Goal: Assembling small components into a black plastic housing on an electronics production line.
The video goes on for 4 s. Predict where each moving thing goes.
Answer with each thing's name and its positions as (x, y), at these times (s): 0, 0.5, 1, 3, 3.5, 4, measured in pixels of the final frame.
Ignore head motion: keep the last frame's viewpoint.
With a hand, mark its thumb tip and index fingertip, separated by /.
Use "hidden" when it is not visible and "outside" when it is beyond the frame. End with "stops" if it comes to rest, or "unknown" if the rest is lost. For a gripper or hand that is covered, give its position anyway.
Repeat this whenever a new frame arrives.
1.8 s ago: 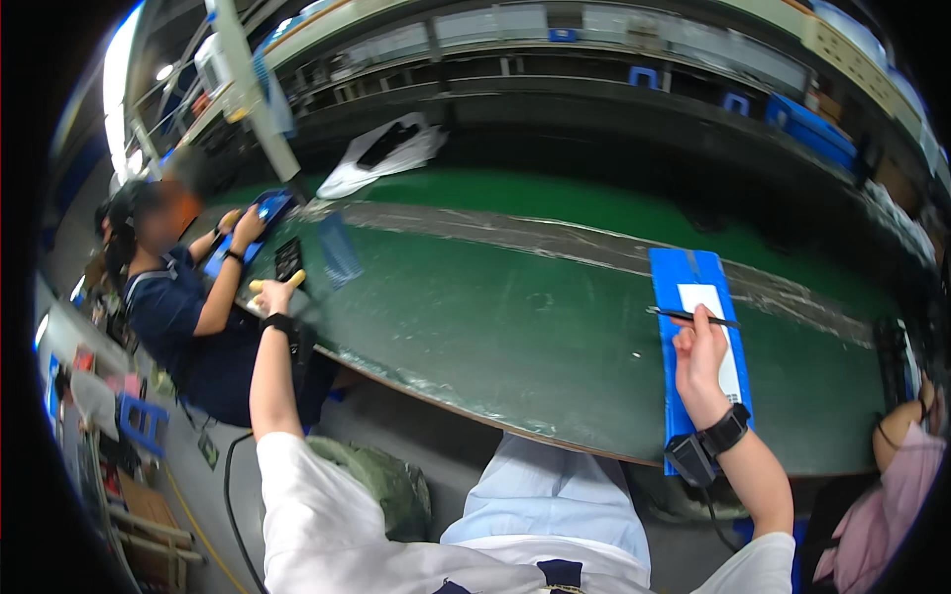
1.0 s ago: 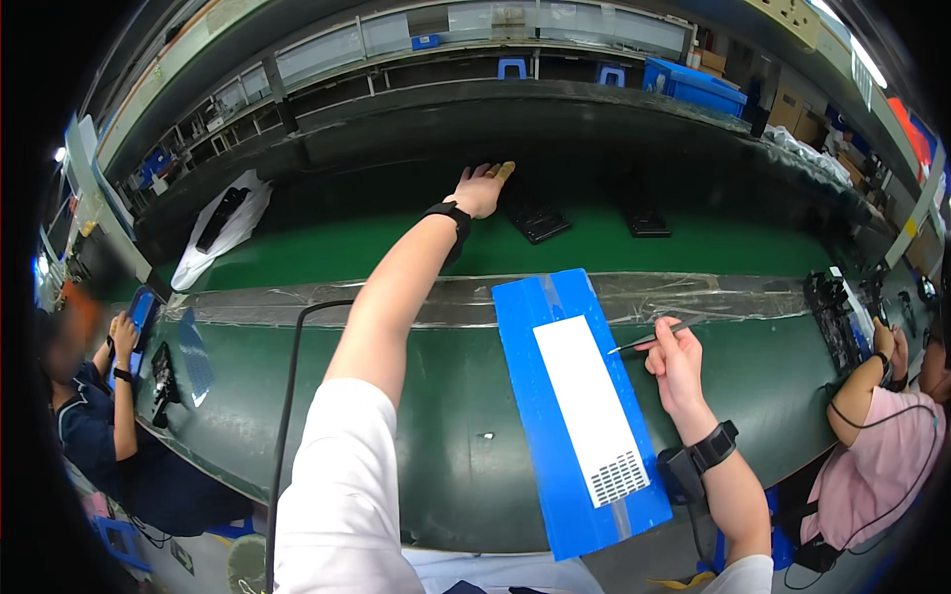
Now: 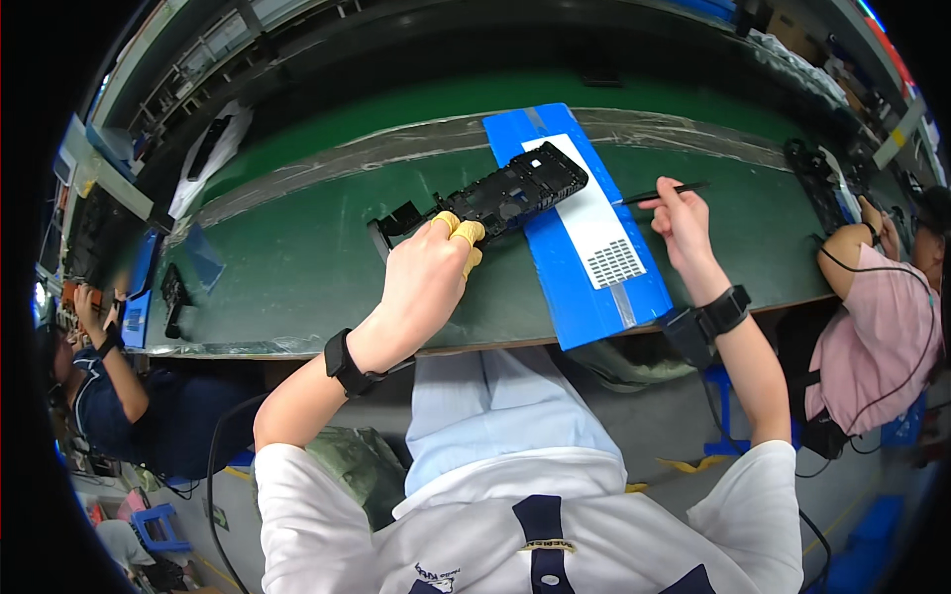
black tweezers: (660, 193) (682, 219) (686, 223) (554, 197) stops
black plastic housing: (483, 205) (514, 234) (513, 230) (498, 232) stops
left hand: (474, 254)/(478, 229) (473, 282)/(471, 214) (467, 290)/(467, 213) (494, 283)/(469, 226) stops
right hand: (665, 176)/(656, 182) (682, 205)/(679, 206) (684, 207)/(681, 207) (543, 192)/(542, 185) stops

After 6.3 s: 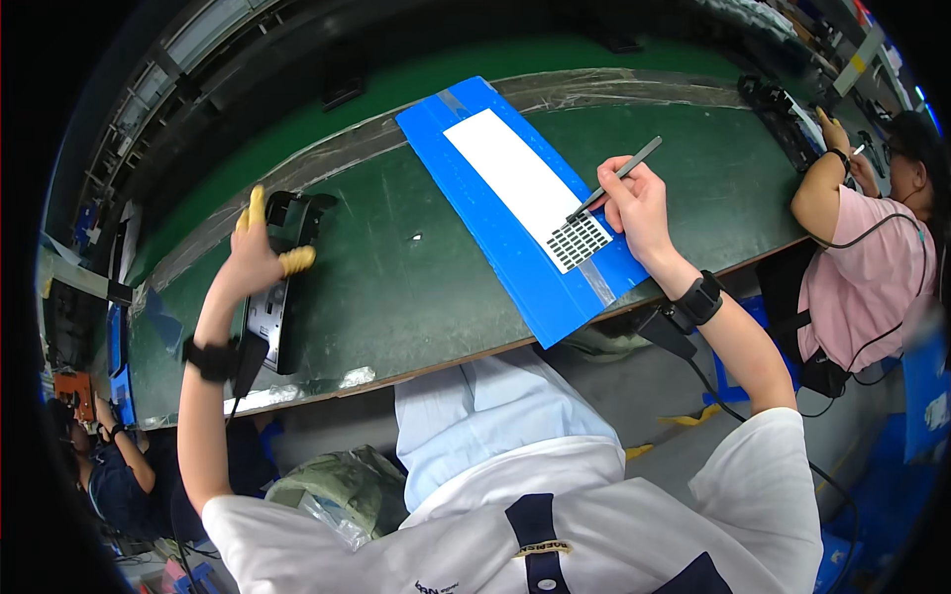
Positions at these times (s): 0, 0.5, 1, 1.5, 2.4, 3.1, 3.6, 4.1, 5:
black tweezers: (615, 178) (610, 195) (615, 195) (601, 191) (518, 154) (432, 191) stops
black plastic housing: (282, 275) (242, 192) (216, 146) stops
black plastic housing: (342, 85) (342, 85) (315, 90) (300, 185) (395, 239) (386, 251) stops
left hand: (309, 255)/(259, 185) (263, 229)/(221, 186) (317, 124)/(319, 112) (353, 189)/(362, 163) (407, 287)/(347, 222) (404, 299)/(359, 254) stops
right hand: (603, 169)/(602, 171) (614, 172)/(612, 174) (615, 177)/(614, 177) (603, 169)/(600, 167) (512, 132)/(507, 129) (416, 195)/(417, 183) stops

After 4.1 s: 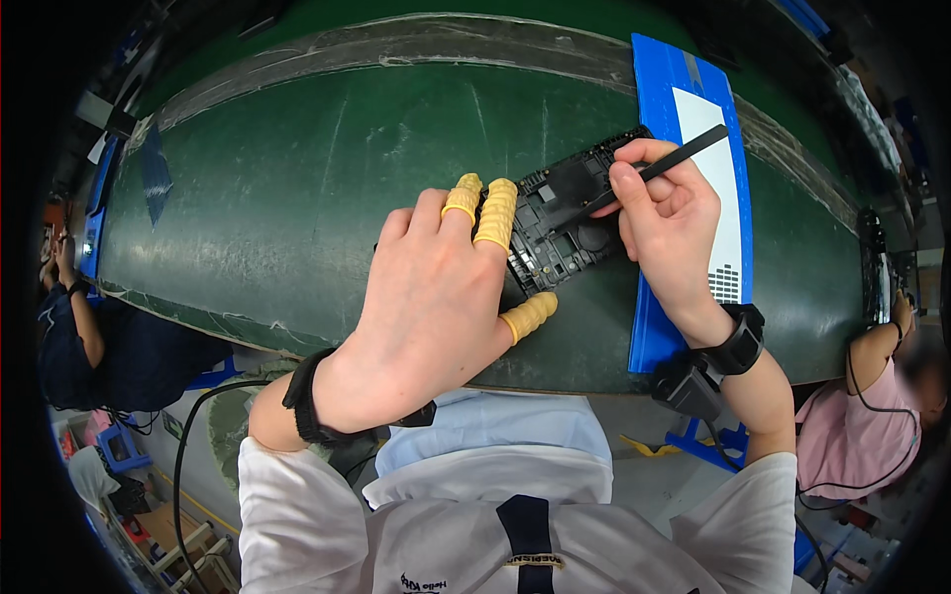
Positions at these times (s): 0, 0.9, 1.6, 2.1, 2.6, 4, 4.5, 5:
black tweezers: (639, 178) (639, 178) (651, 177) (757, 217) (777, 264) (773, 279) (766, 272) (774, 264)
black plastic housing: (544, 227) (543, 227) (542, 230) (565, 242) (585, 252) outside outside outside
black plastic housing: (822, 82) (822, 82) (822, 82) (822, 82) (822, 82) (822, 82) outside (580, 214)
left hand: (530, 296)/(498, 190) (530, 302)/(496, 193) (521, 296)/(522, 219) (528, 308)/(529, 215) (461, 344)/(299, 128) outside outside (603, 264)/(623, 242)
right hand: (617, 170)/(619, 153) (617, 171)/(619, 154) (627, 165)/(631, 152) (785, 203)/(771, 191) (786, 253)/(778, 247) (781, 267)/(775, 261) (779, 258)/(776, 252) (788, 251)/(780, 242)

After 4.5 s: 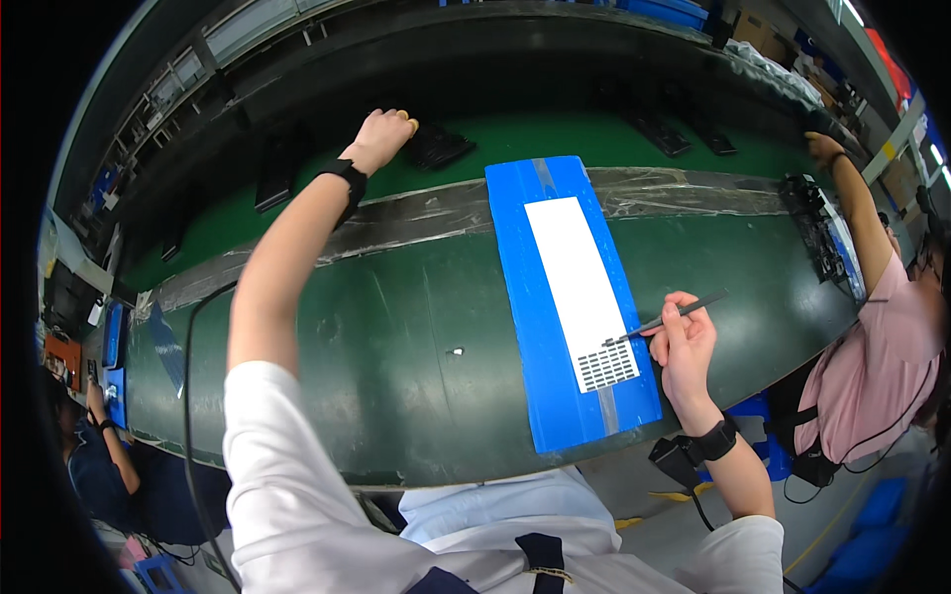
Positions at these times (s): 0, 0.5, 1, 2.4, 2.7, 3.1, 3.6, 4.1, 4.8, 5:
black tweezers: (663, 321) (670, 310) (555, 315) (524, 315) (524, 316) (524, 316) (525, 315) (534, 308) (536, 306) (531, 313)
black plastic housing: (428, 143) (472, 364) (465, 390) (464, 369) (463, 370) (461, 370) (460, 371) (451, 386) (446, 403) (442, 399)
left hand: (397, 138)/(404, 136) (498, 377)/(505, 358) (472, 423)/(432, 343) (472, 416)/(435, 355) unknown
right hand: (670, 303)/(668, 298) (677, 293)/(669, 288) (551, 300)/(548, 291) (508, 315)/(507, 302) unknown

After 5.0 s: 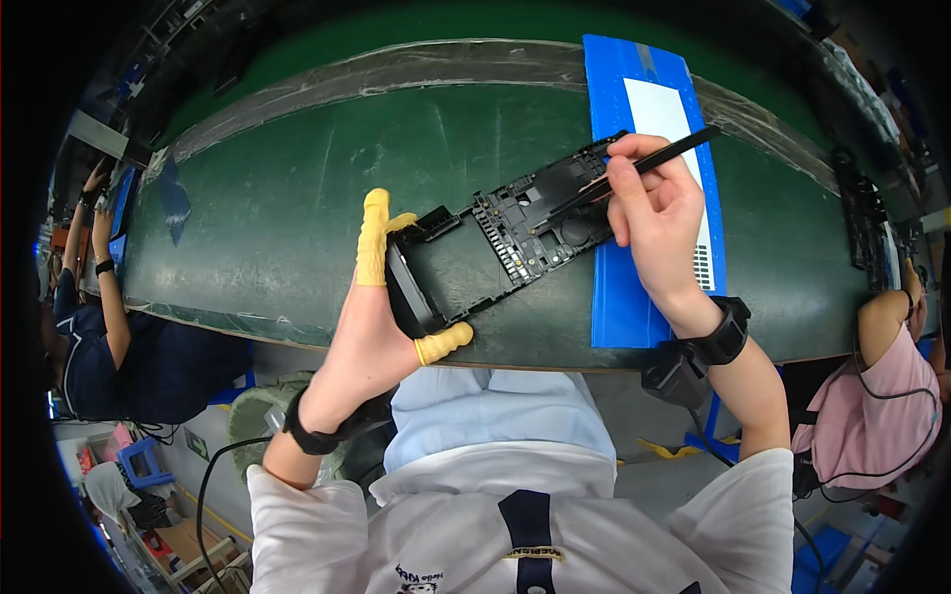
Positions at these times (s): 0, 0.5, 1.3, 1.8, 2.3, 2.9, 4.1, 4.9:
black tweezers: (627, 174) (672, 179) (763, 237) (754, 231) (760, 236) (752, 232) (695, 121) (695, 121)
black plastic housing: (516, 233) (520, 233) (261, 147) (330, 217) (346, 60) (329, 1) stops
left hand: (464, 335)/(394, 195) (465, 331)/(390, 233) (342, 116)/outside (386, 218)/(389, 88) (351, 102)/(320, 58) (582, 179)/(607, 116) (392, 80)/(415, 69) (412, 96)/(434, 85)
right hand: (615, 160)/(616, 151) (685, 153)/(675, 146) (776, 220)/(768, 218) (755, 216)/(750, 216) (765, 219)/(760, 218) (768, 218)/(762, 217) (699, 104)/(689, 107) (704, 107)/(695, 110)

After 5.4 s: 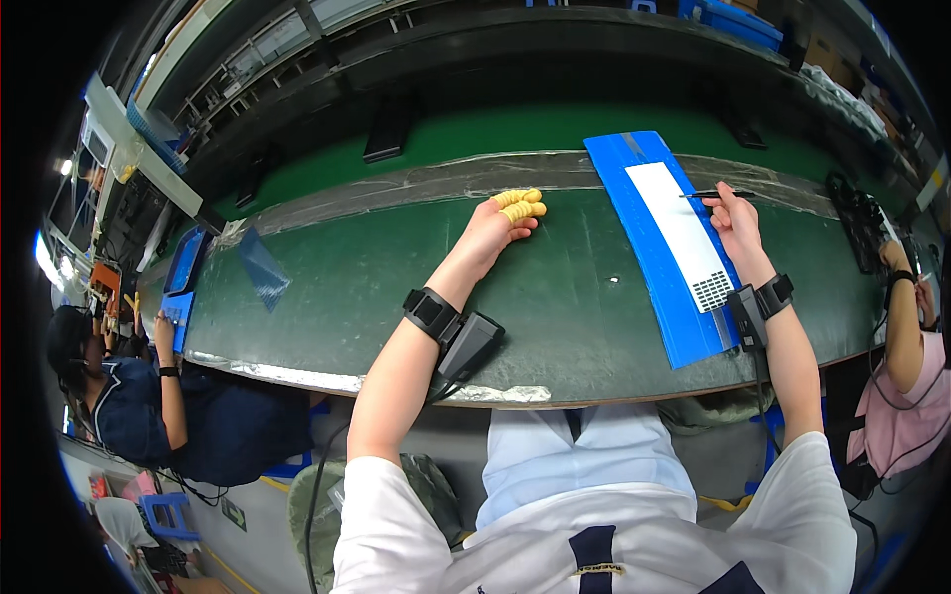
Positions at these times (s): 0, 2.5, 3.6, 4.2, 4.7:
left hand: (521, 203)/(537, 195) (532, 201)/(549, 197) (454, 189)/(457, 179) (440, 189)/(456, 179) (431, 187)/(450, 183)
right hand: (722, 182)/(714, 196) (722, 187)/(713, 188) (662, 173)/(662, 176) (645, 146)/(642, 147) (676, 183)/(669, 179)

